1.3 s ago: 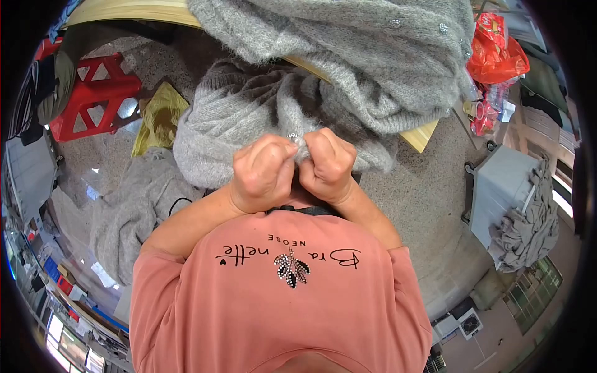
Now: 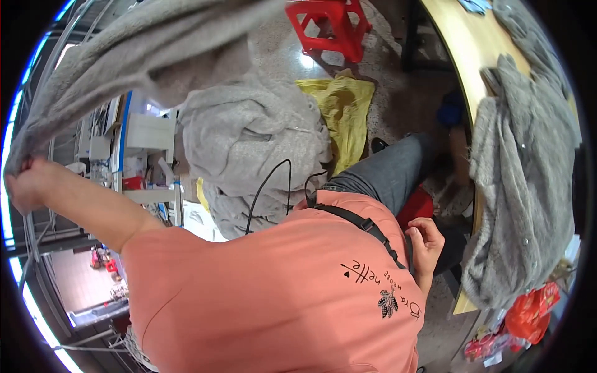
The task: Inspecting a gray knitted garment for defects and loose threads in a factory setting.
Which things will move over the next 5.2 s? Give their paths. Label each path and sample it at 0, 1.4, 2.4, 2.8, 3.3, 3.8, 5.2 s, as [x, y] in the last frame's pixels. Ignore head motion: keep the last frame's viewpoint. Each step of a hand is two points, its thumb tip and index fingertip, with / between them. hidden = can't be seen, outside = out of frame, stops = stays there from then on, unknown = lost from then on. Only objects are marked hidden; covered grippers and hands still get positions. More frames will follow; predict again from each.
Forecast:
gray knitted cardigan: [524, 186] [523, 238] [528, 251] [521, 275] [505, 319] [494, 270] [461, 247]
right hand: [411, 230]/[413, 226] [465, 292]/[478, 278] [470, 302]/[487, 306] [404, 367]/[402, 365] outside [420, 292]/[460, 283] [423, 256]/[451, 263]

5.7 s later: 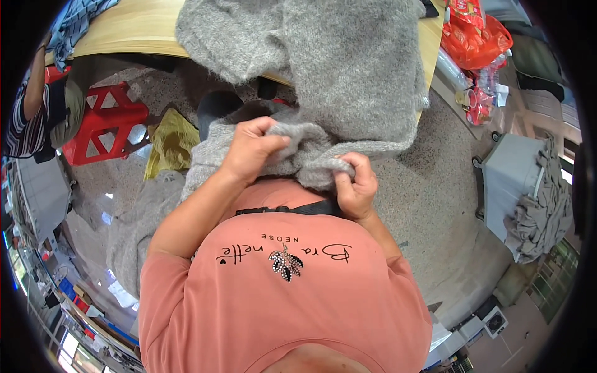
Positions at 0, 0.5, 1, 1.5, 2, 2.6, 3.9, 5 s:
gray knitted cardigan: [322, 126] [311, 122] [313, 120] [309, 121] [310, 117] [295, 123] [317, 128] [309, 129]
left hand: [287, 140]/[290, 133] [288, 148]/[293, 144] [285, 156]/[290, 149] [272, 154]/[285, 145] [275, 154]/[286, 143] [275, 154]/[273, 155] [258, 128]/[255, 130] [287, 159]/[285, 155]
right hand: [335, 168]/[337, 158] [300, 162]/[297, 154] [304, 159]/[298, 150] [303, 156]/[300, 152] [303, 144]/[302, 141] [301, 150]/[299, 135] [323, 151]/[329, 135] [300, 168]/[297, 162]

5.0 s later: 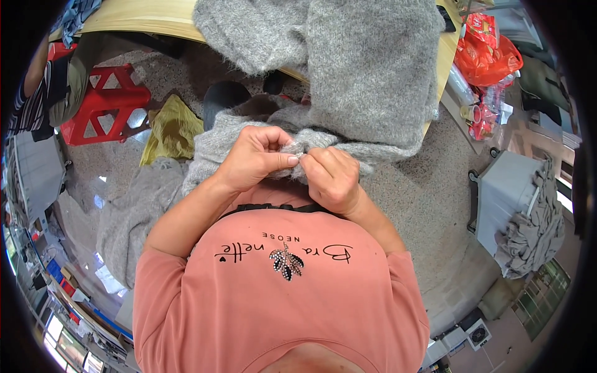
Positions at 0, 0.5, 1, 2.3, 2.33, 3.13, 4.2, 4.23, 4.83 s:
gray knitted cardigan: [322, 129] [318, 120] [318, 126] [320, 117] [320, 116] [320, 137] [323, 133] [322, 132] [316, 121]
left hand: [296, 157]/[295, 153] [289, 158]/[289, 153] [289, 149]/[286, 148] [283, 156]/[282, 154] [284, 155]/[283, 153] [272, 128]/[274, 125] [297, 148]/[298, 148] [296, 148]/[297, 147] [290, 158]/[291, 152]
right hand: [308, 167]/[307, 161] [309, 161]/[299, 148] [304, 158]/[301, 153] [295, 161]/[297, 147] [293, 158]/[298, 150] [326, 164]/[336, 147] [303, 168]/[303, 161] [303, 166]/[302, 159] [307, 159]/[295, 150]

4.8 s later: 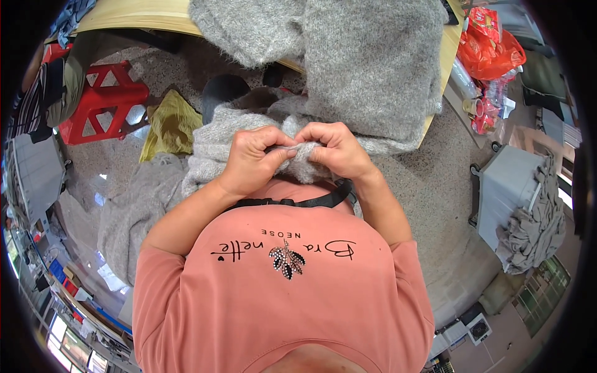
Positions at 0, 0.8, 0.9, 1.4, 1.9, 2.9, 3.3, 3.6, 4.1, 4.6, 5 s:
gray knitted cardigan: [317, 114] [311, 125] [308, 125] [322, 108] [325, 110] [315, 127] [317, 127] [320, 127] [317, 125] [318, 114] [316, 113]
left hand: [290, 152]/[291, 146] [266, 143]/[262, 140] [264, 144]/[260, 141] [288, 154]/[286, 155] [293, 154]/[297, 150] [275, 126]/[283, 124] [293, 140]/[294, 136] [299, 151]/[296, 154] [293, 157]/[293, 155] [286, 150]/[285, 147] [283, 145]/[284, 141]
right hand: [308, 153]/[295, 144] [325, 136]/[327, 131] [322, 140]/[325, 135] [285, 144]/[292, 144] [291, 139]/[297, 142] [339, 152]/[345, 138] [321, 178]/[319, 170] [300, 177]/[299, 165] [303, 168]/[303, 159] [298, 150]/[295, 143] [299, 145]/[294, 136]

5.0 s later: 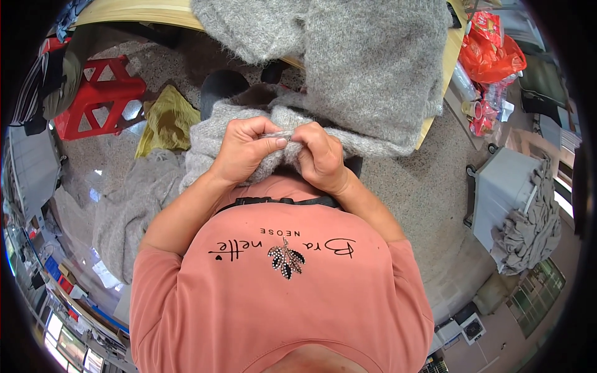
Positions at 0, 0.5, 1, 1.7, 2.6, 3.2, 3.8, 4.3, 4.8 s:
gray knitted cardigan: [317, 112] [317, 114] [314, 117] [315, 117] [311, 112] [312, 100] [310, 105] [309, 106] [303, 110]
left hand: [283, 143]/[284, 139] [282, 136]/[280, 136] [284, 142]/[284, 138] [283, 149]/[287, 145] [282, 130]/[278, 128] [283, 119]/[281, 119] [279, 136]/[275, 132] [284, 144]/[281, 139] [281, 156]/[281, 149]
right hand: [299, 144]/[294, 134] [297, 142]/[295, 138] [304, 146]/[297, 138] [309, 155]/[306, 149] [301, 145]/[302, 140] [297, 127]/[300, 127] [303, 141]/[301, 133] [304, 155]/[301, 145] [298, 152]/[298, 143]

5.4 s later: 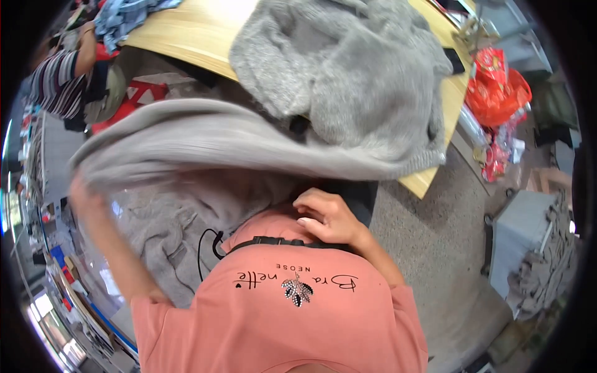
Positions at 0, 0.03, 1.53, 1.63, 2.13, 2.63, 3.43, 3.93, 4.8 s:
gray knitted cardigan: [233, 145] [213, 145] hidden hidden hidden hidden hidden hidden hidden
gray knitted cardigan: [289, 61] [289, 61] [326, 37] [321, 43] [326, 52] [369, 36] outside [238, 139] [269, 184]
left hand: [133, 154]/[141, 150] [98, 180]/[103, 175] [274, 104]/[287, 83] [258, 104]/[276, 90] [232, 95]/[241, 106] [358, 96]/[374, 71] unknown
right hand: [300, 222]/[297, 206] [297, 222]/[293, 207] [324, 193]/[327, 187] [329, 196]/[332, 191] [347, 155]/[358, 136] [339, 156]/[349, 131] [327, 159]/[352, 132] [334, 105]/[304, 101] [314, 252]/[296, 231]

